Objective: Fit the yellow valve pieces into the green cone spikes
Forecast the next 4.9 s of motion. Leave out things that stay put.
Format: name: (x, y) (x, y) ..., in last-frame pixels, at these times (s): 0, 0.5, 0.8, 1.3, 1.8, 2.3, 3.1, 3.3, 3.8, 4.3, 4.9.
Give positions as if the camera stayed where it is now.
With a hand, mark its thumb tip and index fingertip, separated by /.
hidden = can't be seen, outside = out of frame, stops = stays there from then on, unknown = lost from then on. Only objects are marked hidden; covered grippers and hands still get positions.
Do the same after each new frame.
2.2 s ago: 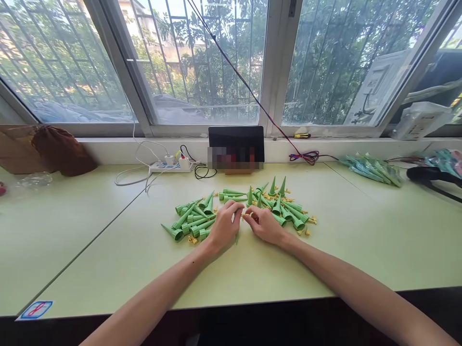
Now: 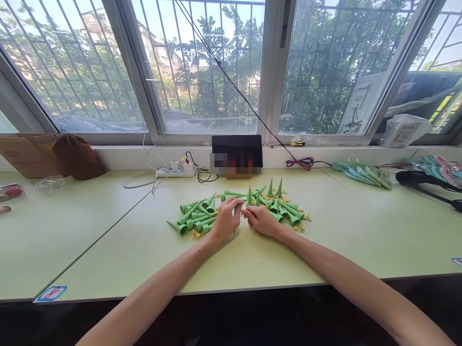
right hand: (244, 211)/(248, 222) (244, 211)/(240, 212) (244, 211)/(242, 215) (243, 210)/(243, 213) (244, 211)/(243, 214) (244, 210)/(243, 214) (244, 211)/(247, 218) (243, 211)/(246, 218) (243, 212)/(242, 213) stops

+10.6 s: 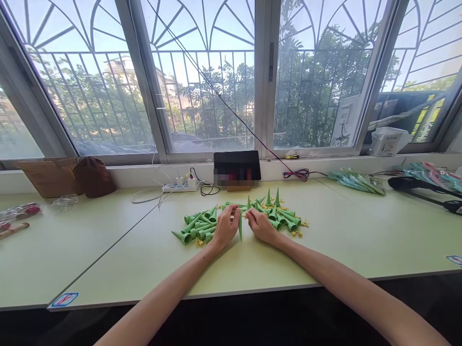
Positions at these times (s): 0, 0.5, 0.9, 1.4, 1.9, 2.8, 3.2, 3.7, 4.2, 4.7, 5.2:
green cone spike: (240, 227) (240, 220) (241, 219) (242, 221) (242, 219) (246, 220) (249, 214) (247, 212) (244, 218) (245, 214) (248, 212)
left hand: (239, 210)/(241, 209) (241, 211)/(243, 212) (242, 211)/(243, 213) (243, 211)/(243, 213) (243, 211)/(243, 213) (238, 210)/(238, 215) (241, 215)/(244, 212) (247, 222)/(248, 214) (247, 225)/(247, 213) (239, 215)/(242, 209) (233, 210)/(237, 209)
right hand: (246, 213)/(249, 221) (242, 215)/(247, 227) (243, 216)/(248, 226) (244, 219)/(248, 225) (244, 219)/(247, 225) (242, 223)/(239, 218) (247, 215)/(247, 212) (254, 208)/(253, 202) (248, 215)/(245, 215) (245, 222)/(242, 222) (245, 225)/(240, 227)

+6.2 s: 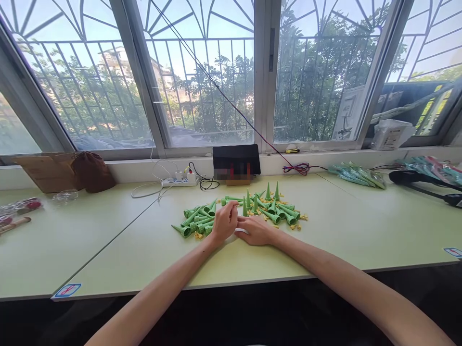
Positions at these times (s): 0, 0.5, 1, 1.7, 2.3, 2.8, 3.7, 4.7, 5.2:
green cone spike: hidden hidden hidden hidden hidden hidden (240, 205) (218, 194) (217, 193)
left hand: (235, 207)/(240, 206) (236, 208)/(241, 208) (236, 208)/(242, 208) (238, 210)/(243, 210) (235, 207)/(240, 207) (237, 209)/(243, 208) (240, 209)/(239, 214) (223, 198)/(221, 203) (222, 196)/(220, 202)
right hand: (237, 233)/(231, 233) (237, 231)/(234, 232) (237, 228)/(234, 228) (241, 224)/(236, 225) (245, 214)/(244, 219) (241, 218)/(239, 221) (255, 200)/(253, 206) (209, 235)/(204, 236) (203, 242)/(198, 238)

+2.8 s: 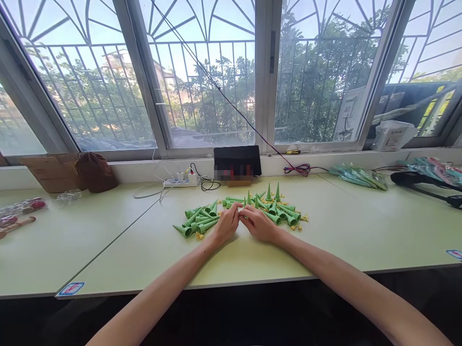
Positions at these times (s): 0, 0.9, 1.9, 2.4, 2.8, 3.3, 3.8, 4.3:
green cone spike: hidden (241, 206) (219, 195) stops
left hand: (238, 209)/(244, 209) (241, 209)/(240, 214) (224, 198)/(222, 203) stops
right hand: (242, 218)/(240, 221) (256, 201)/(254, 206) (210, 236)/(205, 236) (205, 242)/(199, 238) (202, 244)/(198, 240) (215, 232)/(208, 234) (225, 226)/(217, 226) (230, 223)/(224, 221)

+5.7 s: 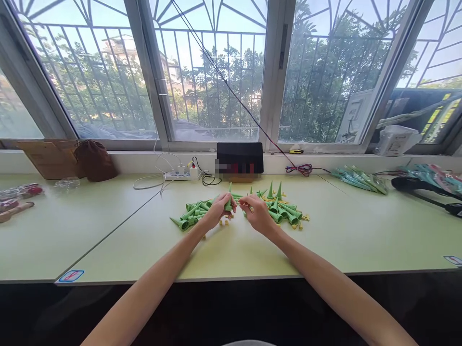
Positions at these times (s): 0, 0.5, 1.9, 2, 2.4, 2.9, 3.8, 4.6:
green cone spike: (230, 202) (231, 203) (229, 205) (229, 207) (227, 210) (226, 214) stops
left hand: (234, 193)/(234, 203) (237, 197)/(237, 202) (237, 196)/(227, 202) (236, 196)/(226, 202) (235, 199)/(222, 204) stops
right hand: (242, 204)/(237, 205) (240, 207)/(236, 205) (241, 205)/(238, 203) (241, 205)/(238, 204) (239, 207)/(236, 205) (235, 211)/(233, 208) stops

